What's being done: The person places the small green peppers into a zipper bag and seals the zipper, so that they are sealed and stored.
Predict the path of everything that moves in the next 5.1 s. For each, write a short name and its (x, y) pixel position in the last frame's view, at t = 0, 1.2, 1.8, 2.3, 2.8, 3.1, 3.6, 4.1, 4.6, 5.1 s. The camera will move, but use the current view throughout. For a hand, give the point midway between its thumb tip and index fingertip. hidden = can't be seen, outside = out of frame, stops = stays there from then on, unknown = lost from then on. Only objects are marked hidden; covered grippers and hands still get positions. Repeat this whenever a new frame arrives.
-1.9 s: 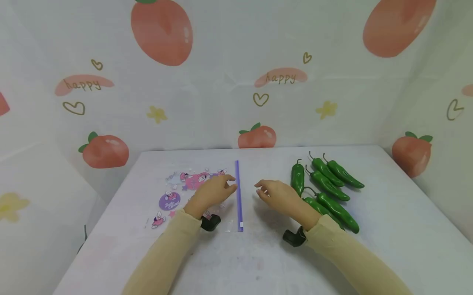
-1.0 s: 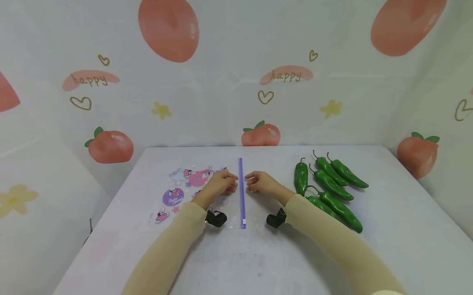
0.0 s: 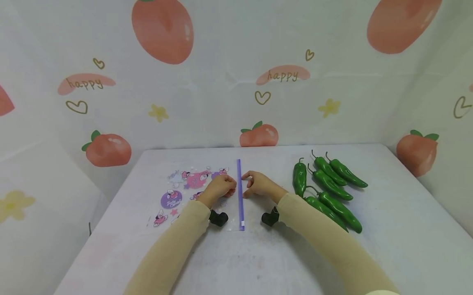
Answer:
left hand: (234, 186) (236, 189) (235, 190) (235, 188) (230, 180) (230, 182) (231, 185) (227, 181) (224, 178) (223, 175)

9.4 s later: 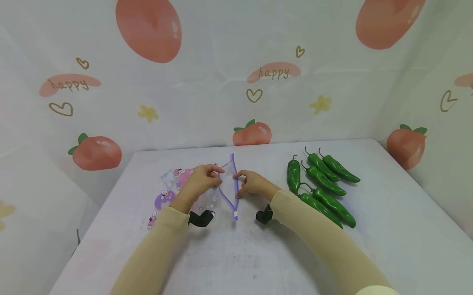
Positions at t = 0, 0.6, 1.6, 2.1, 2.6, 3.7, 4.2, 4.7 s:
right hand: (232, 188) (233, 182) (247, 175) (261, 171) (275, 167) (297, 187) (307, 196) (310, 202)

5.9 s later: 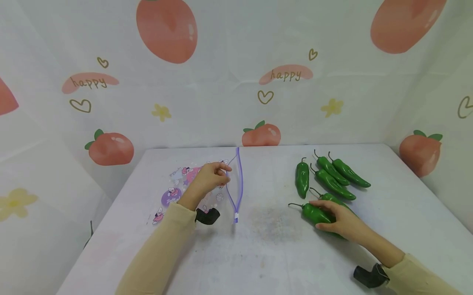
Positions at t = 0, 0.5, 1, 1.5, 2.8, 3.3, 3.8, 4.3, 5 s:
green pepper: (322, 219) (322, 218) (322, 218) (317, 216) (298, 205) (292, 203) (288, 201) (285, 199) (277, 200)
right hand: (311, 216) (311, 216) (311, 216) (308, 213) (292, 206) (285, 205) (282, 203) (280, 201) (274, 203)

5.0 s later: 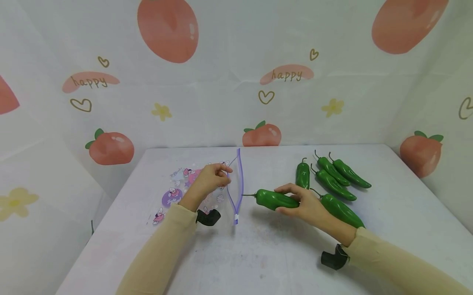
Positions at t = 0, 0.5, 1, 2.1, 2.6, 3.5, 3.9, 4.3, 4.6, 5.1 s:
green pepper: (278, 201) (274, 201) (268, 198) (262, 197) (259, 196) (255, 195) (253, 195) (252, 194) (249, 194) (247, 194)
right hand: (274, 203) (271, 203) (265, 200) (262, 198) (261, 197) stops

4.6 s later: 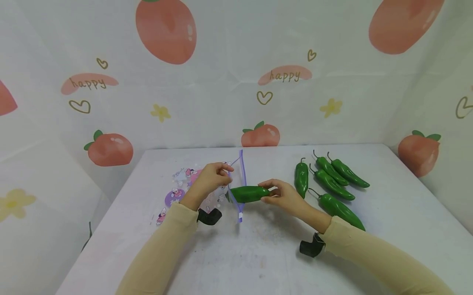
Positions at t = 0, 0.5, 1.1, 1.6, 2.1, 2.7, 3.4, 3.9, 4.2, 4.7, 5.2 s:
green pepper: (248, 194) (246, 194) (244, 194) (240, 194) (236, 193) (232, 193) (228, 194) stops
right hand: (259, 194) (258, 195) (257, 194) (253, 195) (250, 196) (247, 195) (241, 196) stops

